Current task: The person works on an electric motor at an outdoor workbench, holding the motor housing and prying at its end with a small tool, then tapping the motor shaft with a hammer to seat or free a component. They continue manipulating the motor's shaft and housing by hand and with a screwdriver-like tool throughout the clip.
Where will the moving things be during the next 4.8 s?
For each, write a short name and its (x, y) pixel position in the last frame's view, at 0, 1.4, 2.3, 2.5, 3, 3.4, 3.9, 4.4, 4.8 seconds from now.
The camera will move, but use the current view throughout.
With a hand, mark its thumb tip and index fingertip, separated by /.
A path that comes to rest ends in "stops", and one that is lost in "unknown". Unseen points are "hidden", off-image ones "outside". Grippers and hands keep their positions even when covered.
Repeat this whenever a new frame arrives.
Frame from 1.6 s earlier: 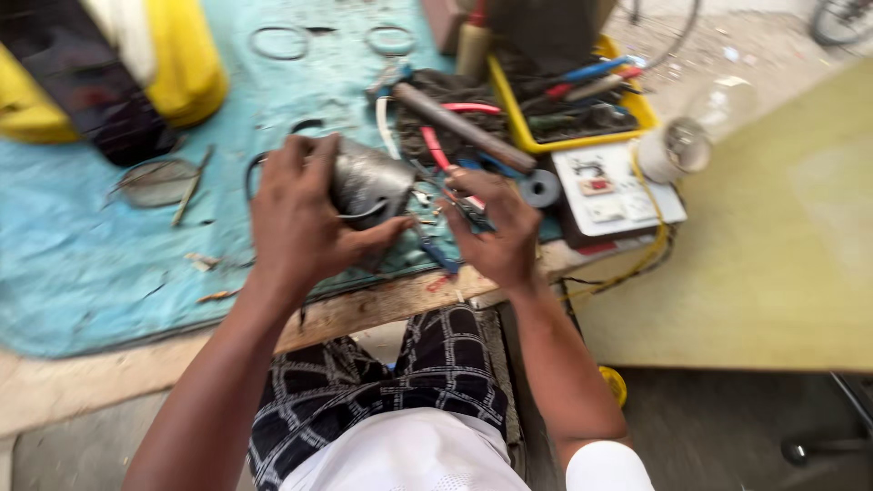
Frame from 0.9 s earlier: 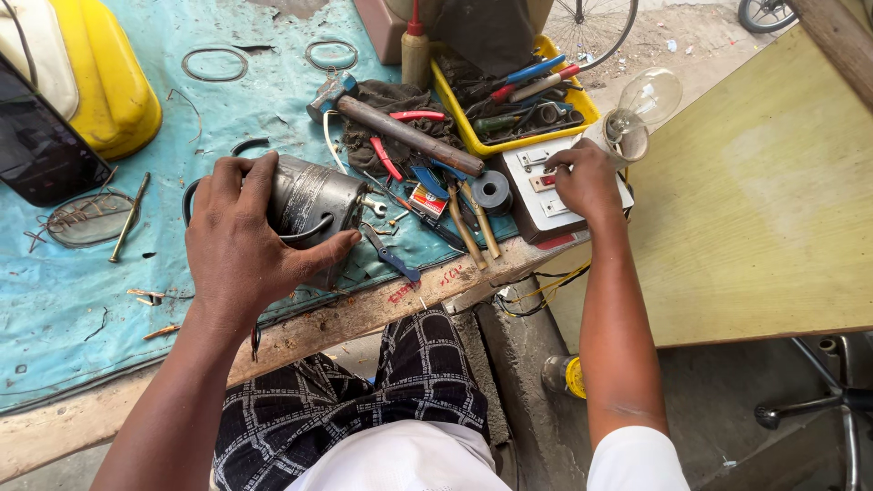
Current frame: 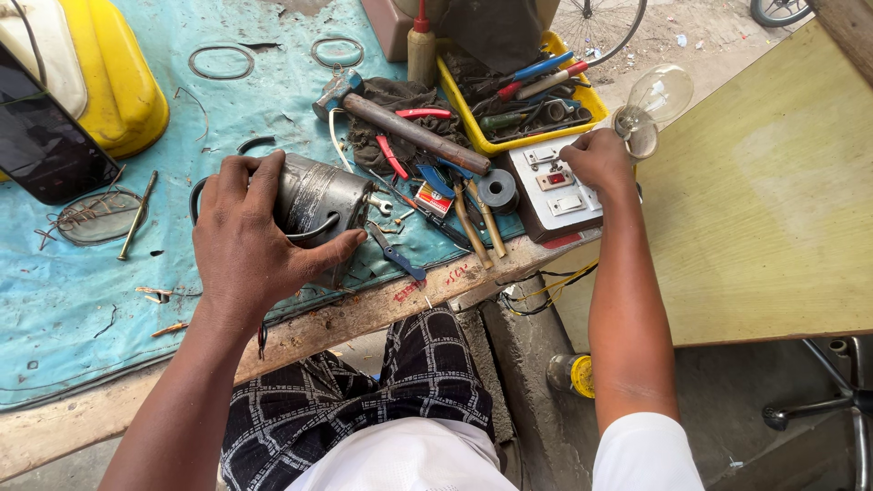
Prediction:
grey cylindrical electric motor: (316, 205) (323, 205) (332, 199) (333, 199) (329, 195) (335, 193) (333, 197) (342, 196) (346, 198)
left hand: (357, 235)/(279, 159) (369, 233)/(283, 151) (375, 229)/(288, 148) (375, 231)/(289, 148) (372, 224)/(287, 147) (374, 219)/(288, 142) (96, 118)/(39, 108) outside outside
right hand: (560, 150)/(568, 150) (417, 206)/(418, 193) (394, 205)/(397, 194) (392, 205)/(397, 197) (398, 191)/(401, 191) (396, 181)/(400, 186) (398, 179)/(404, 168) (408, 176)/(412, 163) (411, 178)/(415, 165)

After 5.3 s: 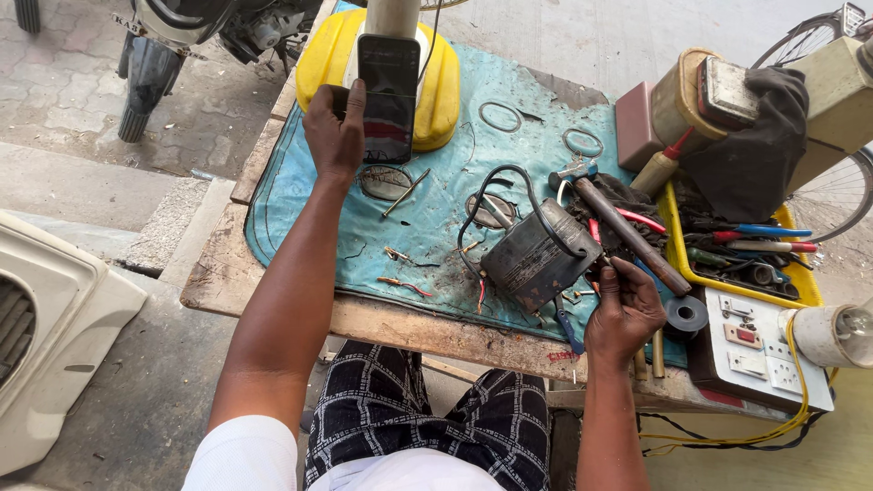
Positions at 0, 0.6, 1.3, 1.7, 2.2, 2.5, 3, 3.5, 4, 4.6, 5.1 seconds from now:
grey cylindrical electric motor: (540, 256) (553, 256) (558, 254) (561, 257) stops
left hand: (367, 54)/(356, 81) (578, 259)/(558, 186) (582, 276)/(560, 208) (584, 277)/(561, 209) stops
right hand: (606, 269)/(615, 260) (606, 271)/(616, 262) (611, 274)/(615, 270) (613, 276)/(618, 270) (614, 277)/(619, 272) (611, 275)/(616, 272) (618, 279)/(621, 277) (614, 278)/(624, 276) (625, 272)/(619, 289) (623, 280)/(619, 285) (624, 284)/(614, 292)

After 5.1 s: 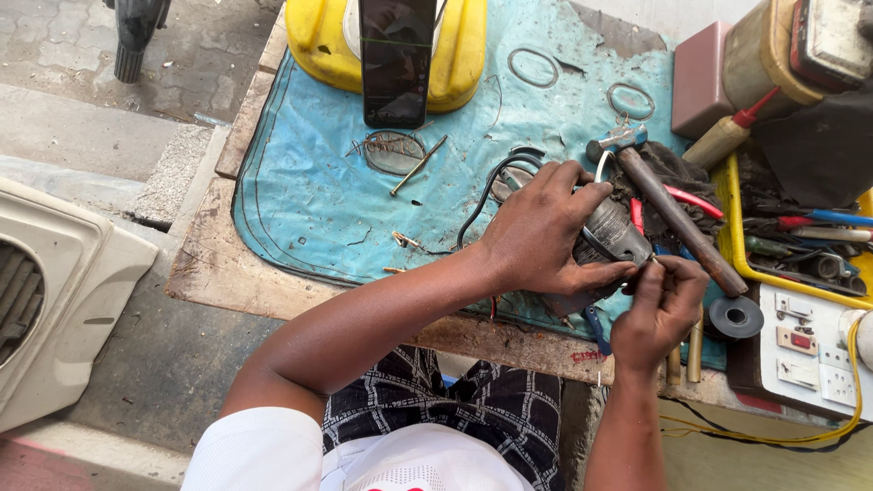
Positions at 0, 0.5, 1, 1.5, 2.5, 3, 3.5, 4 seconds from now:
right hand: (665, 272)/(649, 276) (678, 261)/(646, 285) (673, 262)/(647, 275) (674, 264)/(661, 269) (674, 264)/(655, 278) (672, 268)/(661, 272) (674, 255)/(654, 274) (674, 255)/(654, 274)

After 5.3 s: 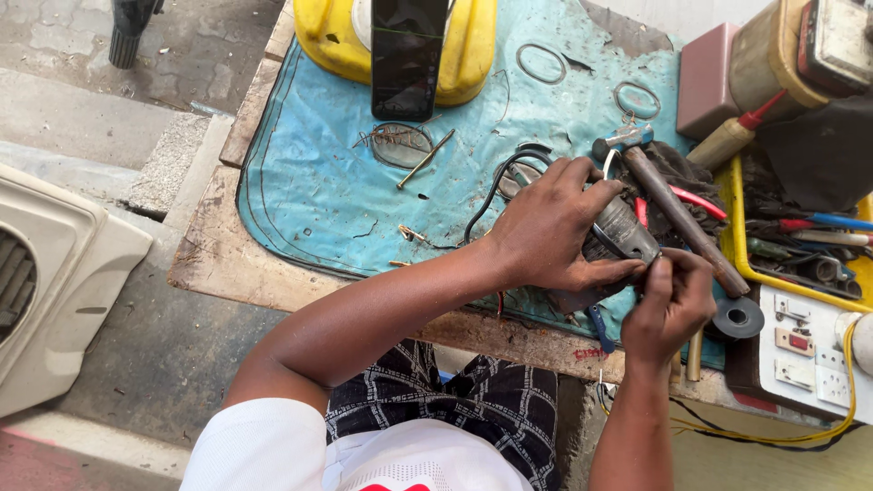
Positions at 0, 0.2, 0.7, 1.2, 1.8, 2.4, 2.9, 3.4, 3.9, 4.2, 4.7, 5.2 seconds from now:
left hand: (632, 271)/(616, 182) (634, 272)/(616, 184) (634, 273)/(616, 183) (631, 274)/(609, 189) (634, 274)/(613, 184) (632, 273)/(615, 187) (633, 273)/(618, 188) (640, 270)/(614, 174) (638, 271)/(612, 176) (645, 269)/(614, 179) (618, 242)/(607, 151) (573, 96)/(561, 96)
right hand: (673, 260)/(659, 264) (677, 256)/(656, 270) (675, 252)/(655, 269) (678, 277)/(666, 268) (669, 257)/(656, 266) (661, 257)/(660, 260) (663, 255)/(661, 263) (666, 257)/(670, 251) (666, 262)/(665, 270) (672, 257)/(668, 254) (634, 311)/(653, 299) (576, 287)/(609, 285)

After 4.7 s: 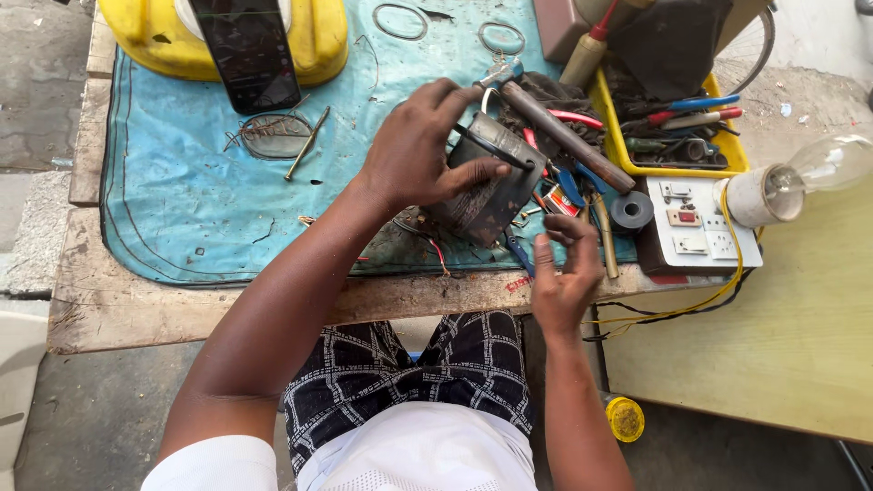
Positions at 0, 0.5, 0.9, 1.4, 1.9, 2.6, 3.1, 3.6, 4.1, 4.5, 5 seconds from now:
grey cylindrical electric motor: (487, 180) (488, 171) (496, 164) (495, 161) (495, 163) (464, 168) stops
left hand: (505, 173)/(472, 91) (420, 43)/(413, 48) (449, 132)/(447, 116) (449, 141)/(437, 139) (443, 151)/(433, 151) (410, 92)/(397, 117) outside unknown
right hand: (541, 235)/(555, 218) (485, 228)/(513, 217) (513, 214)/(523, 213) (519, 214)/(521, 213) (544, 197)/(545, 205) (563, 220)/(562, 215) (616, 297)/(615, 291) (586, 312)/(588, 303) (534, 307)/(536, 294) (542, 296)/(545, 284) (528, 195)/(564, 126)

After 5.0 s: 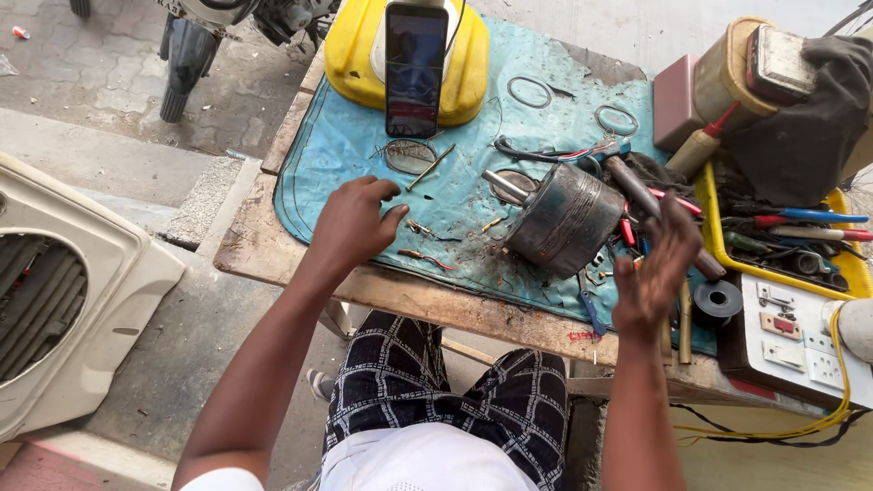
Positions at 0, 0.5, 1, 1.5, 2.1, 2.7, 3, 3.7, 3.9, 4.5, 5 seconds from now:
grey cylindrical electric motor: (565, 220) (567, 219) (574, 223) (580, 226) (577, 228) (576, 229) (580, 231) (575, 225) (573, 222) (559, 218) (550, 216)
long brass-coloured bolt: (431, 166) (433, 168) (440, 169) (505, 211) (516, 208) (509, 212) (512, 216) (517, 216) (529, 221) (507, 224) (512, 218)
left hand: (407, 206)/(399, 191) (410, 186)/(404, 171) (410, 146)/(420, 162) (481, 178)/(490, 196) (493, 183)/(502, 196) (483, 195)/(489, 205) (485, 196)/(493, 209) (509, 209)/(512, 214) (527, 215)/(520, 218) (493, 200)/(485, 212) (487, 202)/(477, 212)
right hand: (622, 262)/(674, 209) (580, 243)/(638, 187) (596, 248)/(642, 196) (629, 255)/(665, 200) (623, 260)/(662, 203) (615, 262)/(656, 210) (615, 265)/(657, 213) (585, 284)/(641, 198) (555, 283)/(635, 188) (523, 275)/(610, 183) (510, 268)/(598, 183)

